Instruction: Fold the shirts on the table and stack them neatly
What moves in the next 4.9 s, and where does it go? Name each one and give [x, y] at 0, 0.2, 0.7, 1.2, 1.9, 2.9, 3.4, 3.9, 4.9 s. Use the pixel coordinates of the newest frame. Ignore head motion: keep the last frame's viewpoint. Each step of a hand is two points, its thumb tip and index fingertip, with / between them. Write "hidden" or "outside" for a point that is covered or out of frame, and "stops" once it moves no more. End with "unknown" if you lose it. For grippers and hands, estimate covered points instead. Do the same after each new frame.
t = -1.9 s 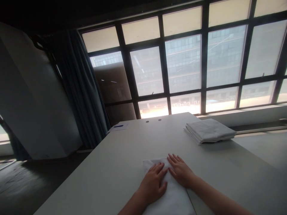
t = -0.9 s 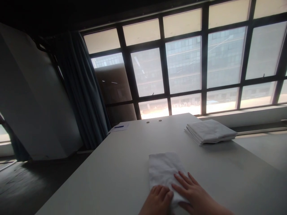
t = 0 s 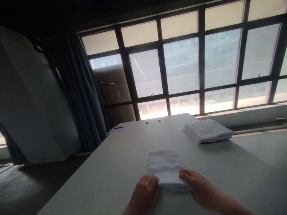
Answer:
white shirt: [167, 171] [166, 169] [164, 192] [155, 193] [170, 172] [183, 176] [227, 154] [208, 126] [209, 126]
left hand: [154, 185]/[160, 184] [153, 180]/[157, 180] [148, 166]/[148, 176] [142, 180]/[147, 183] [158, 190]/[160, 185] [152, 178]/[154, 179] [153, 181]/[156, 182] [154, 185]/[157, 184] [158, 187]/[160, 176]
right hand: [196, 193]/[179, 180] [189, 180]/[182, 176] [189, 160]/[188, 163] outside [182, 187]/[177, 189] [198, 173]/[191, 172] [220, 136]/[223, 138] [213, 132]/[211, 132] [202, 146]/[201, 137]

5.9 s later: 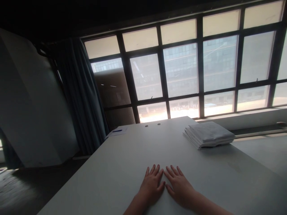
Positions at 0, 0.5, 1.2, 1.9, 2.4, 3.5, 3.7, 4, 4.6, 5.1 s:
white shirt: [210, 130] [210, 130] [210, 130] [210, 130] [210, 130] [207, 131] [203, 136] [188, 159] [173, 174] [172, 173]
stack of folded white shirts: [209, 138] [209, 138] [209, 138] [209, 138] [209, 138] [206, 139] [202, 144] [188, 170] [175, 188] [174, 195]
right hand: [166, 186]/[163, 171] [166, 185]/[163, 171] [167, 185]/[163, 171] [167, 185]/[163, 171] [172, 178]/[167, 170] [196, 148]/[193, 150] [190, 154]/[188, 156] [163, 190]/[161, 189] outside/[153, 206] outside/[167, 185]

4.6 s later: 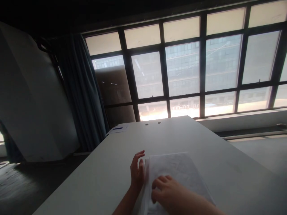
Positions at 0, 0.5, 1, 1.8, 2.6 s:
white shirt: [175, 172] [173, 170] [171, 171] [176, 184] [168, 177]
stack of folded white shirts: [176, 185] [174, 192] [177, 204] stops
left hand: [142, 159]/[145, 156] [166, 179]/[170, 169] [159, 162]/[161, 164] [168, 178]/[169, 165] [141, 194]/[146, 179]
right hand: [156, 212]/[154, 202] outside/[168, 182] [174, 191]/[174, 192] [169, 154]/[170, 158] [176, 176]/[174, 164]

